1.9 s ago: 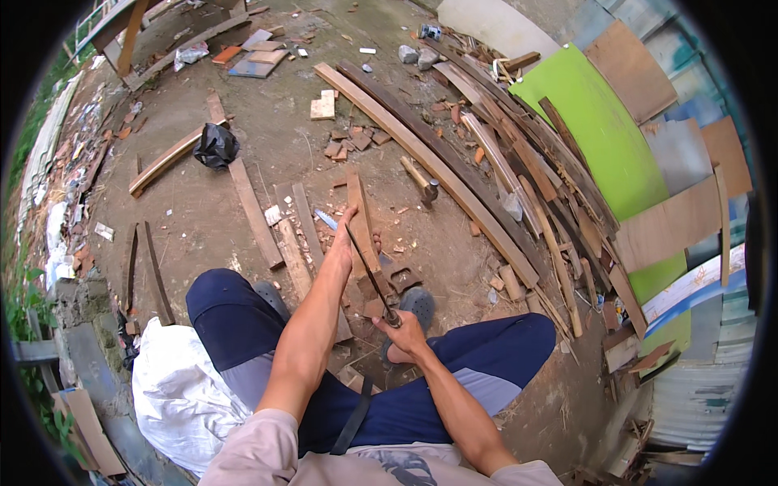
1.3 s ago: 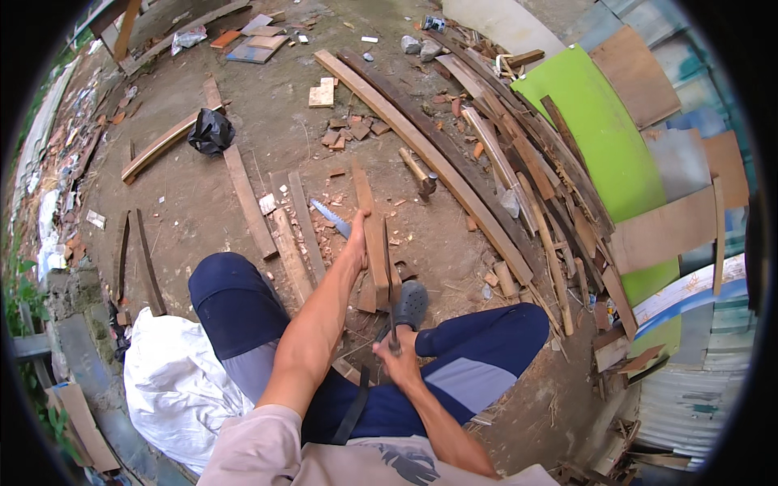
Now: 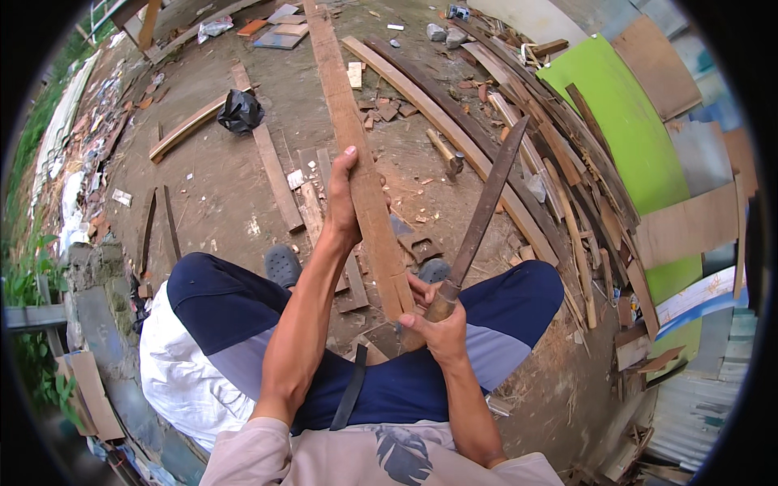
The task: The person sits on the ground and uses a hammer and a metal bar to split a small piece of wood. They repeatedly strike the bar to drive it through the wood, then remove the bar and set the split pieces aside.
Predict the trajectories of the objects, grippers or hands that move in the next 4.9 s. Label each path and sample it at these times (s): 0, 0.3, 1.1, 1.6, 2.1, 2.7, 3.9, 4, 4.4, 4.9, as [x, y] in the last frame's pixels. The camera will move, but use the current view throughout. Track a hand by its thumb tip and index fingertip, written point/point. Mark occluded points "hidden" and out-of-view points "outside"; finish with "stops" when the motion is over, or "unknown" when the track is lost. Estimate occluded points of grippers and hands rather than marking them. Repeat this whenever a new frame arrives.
rusty machete with wooden handle: [483, 219] [477, 206] [446, 242] [397, 275] [400, 289] [404, 292] [445, 308] [504, 278] [444, 107] [432, 45]
wooden beam with notched end: [362, 176] [354, 168] [337, 174] [298, 173] [287, 175] [285, 174] [308, 182] [305, 184] [352, 178] [382, 120]
left hand: [348, 146]/[376, 161] [342, 142]/[374, 159] [307, 135]/[347, 156] [263, 140]/[310, 154] [252, 143]/[299, 153] [257, 144]/[293, 150] [285, 144]/[311, 156] [284, 145]/[313, 159] [331, 126]/[370, 154] [377, 120]/[390, 147]
right hand: [399, 318]/[426, 298] [394, 321]/[422, 293] [427, 334]/[430, 333] [406, 361]/[416, 360] [420, 361]/[431, 362] [427, 359]/[439, 366] [443, 383]/[454, 394] [469, 369]/[475, 380] [409, 242]/[430, 195] [386, 139]/[410, 112]

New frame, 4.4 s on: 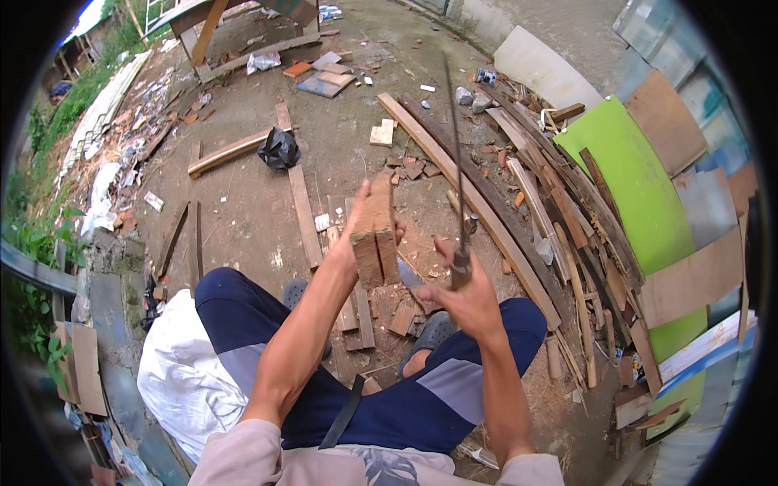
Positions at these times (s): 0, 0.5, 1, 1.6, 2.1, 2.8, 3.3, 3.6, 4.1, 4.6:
rusty machete with wooden handle: [458, 176] [454, 119] [430, 119] [452, 150] [456, 120] [463, 146] [448, 191] [429, 202] [481, 172] [424, 202]
wooden beam with notched end: [376, 231] [405, 183] [397, 185] [415, 173] [427, 176] [402, 175] [398, 223] [392, 231] [401, 239] [400, 246]
left hand: [363, 183]/[393, 212] [402, 182]/[411, 207] [382, 154]/[382, 164] [425, 195]/[408, 169] [438, 199]/[416, 167] [419, 185]/[401, 167] [409, 232]/[401, 205] [398, 248]/[393, 221] [390, 259]/[388, 235] [390, 262]/[391, 236]
right hand: [418, 290]/[440, 251] [408, 200]/[430, 178] [388, 167]/[418, 173] [421, 164]/[438, 167] [434, 172]/[443, 174] [449, 197]/[453, 208] [425, 282]/[427, 288] [407, 291]/[415, 300] [422, 276]/[426, 286] [404, 283]/[410, 297]

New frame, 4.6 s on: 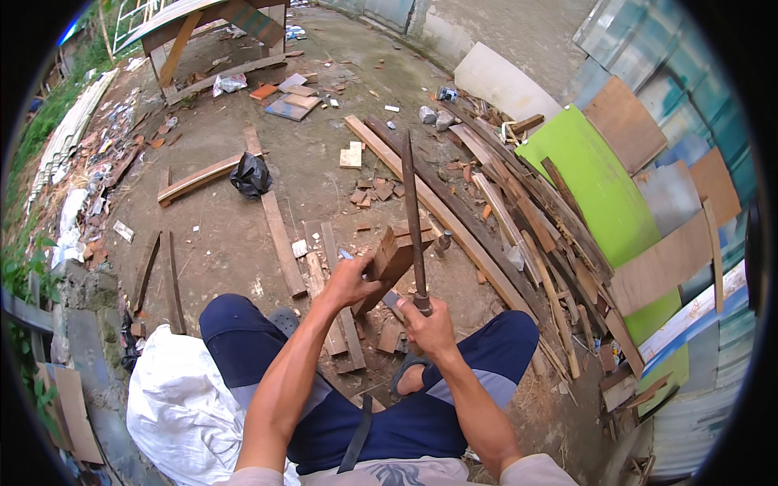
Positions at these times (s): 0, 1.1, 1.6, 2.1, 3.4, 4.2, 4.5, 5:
rusty machete with wooden handle: [413, 225] [559, 194] [409, 219] [493, 197] [434, 226] [404, 215] [409, 222] [477, 175]
wooden beam with notched end: [388, 267] [380, 251] [383, 262] [372, 245] [384, 249] [387, 261] [384, 259] [391, 262]
left hand: [379, 284]/[377, 259] [377, 271]/[367, 253] [381, 276]/[373, 256] [371, 263]/[365, 243] [378, 270]/[371, 250] [382, 274]/[377, 254] [382, 273]/[373, 257] [382, 281]/[377, 258]
right hand: [400, 303]/[407, 316] [450, 272]/[449, 285] [394, 297]/[400, 306] [436, 283]/[439, 304] [414, 303]/[420, 317] [395, 294]/[401, 307] [388, 296]/[396, 308] [424, 246]/[439, 241]

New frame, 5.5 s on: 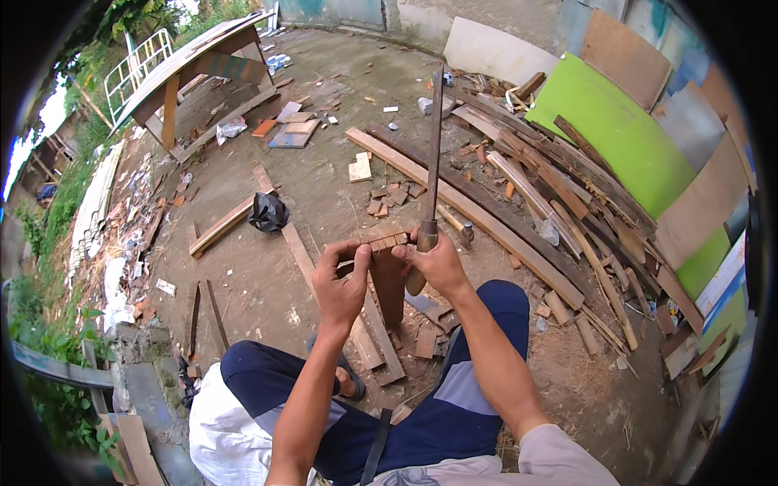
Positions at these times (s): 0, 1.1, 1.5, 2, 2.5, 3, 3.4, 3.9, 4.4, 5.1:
rusty machete with wooden handle: [434, 164] [435, 165] [390, 220] [386, 223] [382, 214] [392, 244] [395, 253] [393, 254] [396, 254] [423, 200]
wooden beam with notched end: [388, 270] [393, 271] [377, 268] [379, 267] [382, 272] [376, 272] [375, 282] stops
left hand: [363, 251]/[358, 245] [385, 245]/[376, 224] [358, 236]/[361, 226] [365, 234]/[365, 223] [368, 230]/[361, 221] [336, 237]/[363, 232] [322, 244]/[369, 243] [314, 240]/[359, 245] [325, 237]/[365, 240] [315, 240]/[356, 248]
right hand: [393, 251]/[408, 238] [412, 242]/[419, 241] [399, 295]/[408, 307] [397, 298]/[403, 300] [418, 280]/[430, 277] [409, 316]/[421, 324] [422, 322]/[434, 332] [439, 313]/[448, 317] [453, 310]/[461, 308] [428, 290]/[446, 292]

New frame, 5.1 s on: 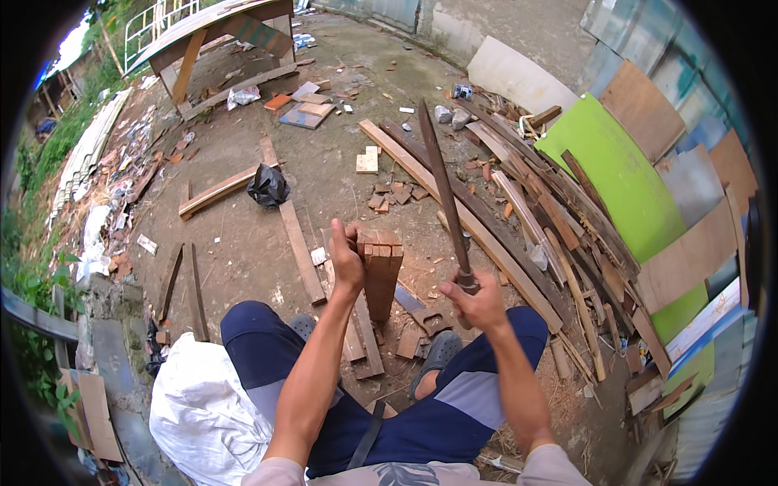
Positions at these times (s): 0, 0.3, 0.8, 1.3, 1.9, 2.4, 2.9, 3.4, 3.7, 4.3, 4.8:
rusty machete with wooden handle: [447, 200] [470, 180] [471, 167] [468, 181] [417, 308] [422, 257] [440, 234] [423, 230] [412, 222] [421, 226] [412, 242]
wooden beam with notched end: [381, 273] [390, 272] [404, 278] [403, 275] [385, 264] [397, 264] stops
left hand: [331, 220]/[370, 235] [344, 230]/[384, 239] [376, 240]/[409, 243] [375, 234]/[407, 243] [363, 238]/[388, 236] [399, 260]/[390, 231] [388, 264]/[386, 231] [392, 263]/[387, 225] [392, 265]/[390, 224] [415, 262]/[388, 231] [412, 263]/[386, 233]
right hand: [438, 287]/[452, 292] [412, 254]/[428, 259] [431, 255]/[442, 250] [447, 263]/[450, 256] [433, 373]/[434, 371] [427, 336]/[430, 336] [428, 314]/[434, 320] [422, 303]/[426, 307] [418, 296]/[423, 302] [425, 302]/[433, 310] [418, 312]/[423, 311]

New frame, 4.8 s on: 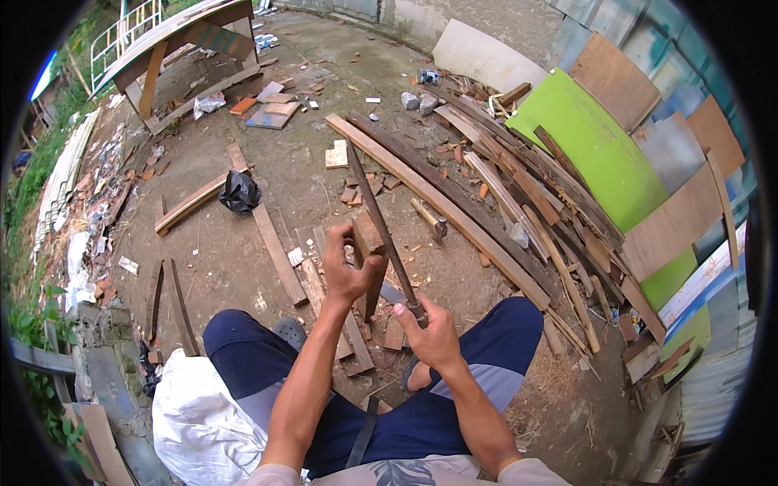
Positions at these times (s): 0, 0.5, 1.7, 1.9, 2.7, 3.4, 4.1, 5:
rusty machete with wooden handle: [383, 234] [389, 242] [419, 305] [423, 308] [418, 302] [422, 314] [420, 316] [405, 375]
wooden beam with notched end: [370, 261] [371, 260] [362, 261] [364, 263] [367, 261] [381, 263] [383, 266] [361, 302]
left hand: [384, 256]/[357, 227] [383, 255]/[357, 227] [366, 256]/[342, 218] [370, 255]/[345, 217] [377, 248]/[347, 220] [392, 245]/[367, 213] [396, 254]/[376, 216] [328, 267]/[360, 264]
right hand: [396, 306]/[401, 304] [401, 313]/[406, 312] [451, 372]/[466, 377] [455, 372]/[470, 376] [438, 372]/[443, 379] [431, 383]/[428, 389] [424, 393]/[422, 401] [417, 448]/[439, 452]

